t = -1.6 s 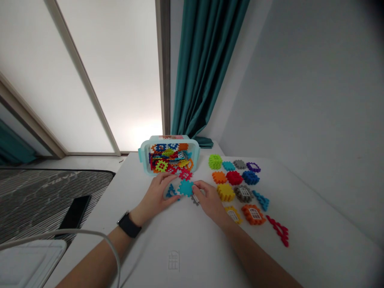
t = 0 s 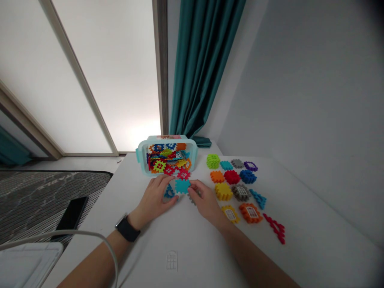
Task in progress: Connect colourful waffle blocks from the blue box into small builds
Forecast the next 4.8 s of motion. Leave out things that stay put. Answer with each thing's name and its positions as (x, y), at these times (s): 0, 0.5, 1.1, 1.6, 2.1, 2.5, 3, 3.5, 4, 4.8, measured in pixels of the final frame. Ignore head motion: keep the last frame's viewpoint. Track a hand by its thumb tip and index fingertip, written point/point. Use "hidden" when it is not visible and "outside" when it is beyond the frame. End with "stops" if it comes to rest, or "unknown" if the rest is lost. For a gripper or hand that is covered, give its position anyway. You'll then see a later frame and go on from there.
teal square waffle block: (182, 186) (181, 188) (188, 187) (226, 175) (232, 163) (228, 162) stops
left hand: (176, 195)/(176, 179) (177, 196)/(177, 182) (184, 196)/(185, 183) (216, 184)/(216, 171) (210, 175)/(211, 171) (211, 176)/(213, 173) (211, 177)/(212, 174) (211, 177)/(213, 175) (203, 172)/(204, 173) (166, 193)/(171, 194)
right hand: (189, 189)/(186, 186) (188, 192)/(185, 178) (192, 196)/(188, 190) (231, 182)/(226, 177) (240, 168)/(237, 164) (234, 168)/(229, 158) (231, 169)/(226, 157) (233, 168)/(229, 158) (227, 169)/(221, 164) (181, 192)/(176, 189)

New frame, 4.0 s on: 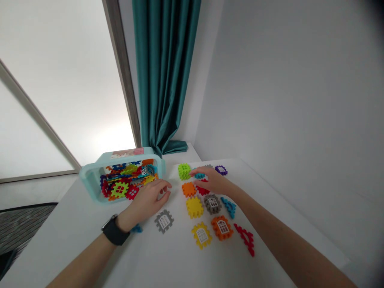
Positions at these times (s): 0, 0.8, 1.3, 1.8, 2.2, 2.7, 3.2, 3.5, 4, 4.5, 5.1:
lime green window waffle block: (119, 190) (119, 190) (119, 190) (119, 190) (119, 190) (119, 190) (119, 190) (119, 190) (123, 211) (128, 218) (130, 218)
blue triangular waffle block: (136, 229) (134, 223) (133, 223) (132, 224) (130, 224) (123, 220) (118, 221) stops
white arched window insert: outside outside outside outside (141, 254) hidden hidden hidden hidden hidden hidden
left hand: (168, 192)/(171, 192) (123, 230)/(130, 228) (125, 237)/(131, 229) (125, 237)/(131, 229) (123, 234)/(129, 227) (119, 226)/(119, 224) (103, 214)/(106, 215) (103, 215)/(107, 216) (115, 227)/(116, 204) (121, 233)/(125, 210) (123, 232)/(123, 213)
right hand: (195, 182)/(189, 176) (145, 221)/(138, 218) (135, 267)/(131, 254) outside (139, 254)/(139, 240) (138, 215)/(137, 214) (127, 202)/(124, 199) (122, 199)/(121, 192) (135, 215)/(120, 202) (139, 227)/(129, 219) (142, 225)/(133, 221)

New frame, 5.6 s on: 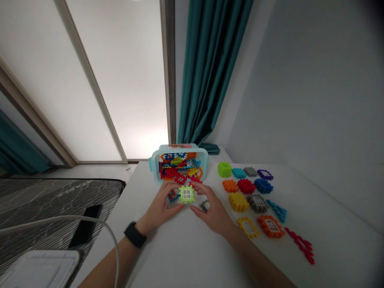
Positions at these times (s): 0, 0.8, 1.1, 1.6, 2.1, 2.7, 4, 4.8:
lime green window waffle block: (187, 194) (189, 199) (188, 196) (187, 197) (186, 198) (185, 199) (190, 196) (213, 187)
left hand: (183, 204)/(182, 189) (186, 209)/(186, 196) (185, 206)/(184, 195) (182, 207)/(184, 189) (179, 206)/(183, 190) (178, 207)/(182, 191) (186, 203)/(185, 197) (206, 197)/(206, 182)
right hand: (193, 206)/(194, 186) (199, 203)/(192, 200) (194, 199)/(193, 198) (190, 200)/(191, 200) (193, 199)/(191, 196) (192, 210)/(187, 202) (195, 204)/(191, 192) (220, 196)/(214, 186)

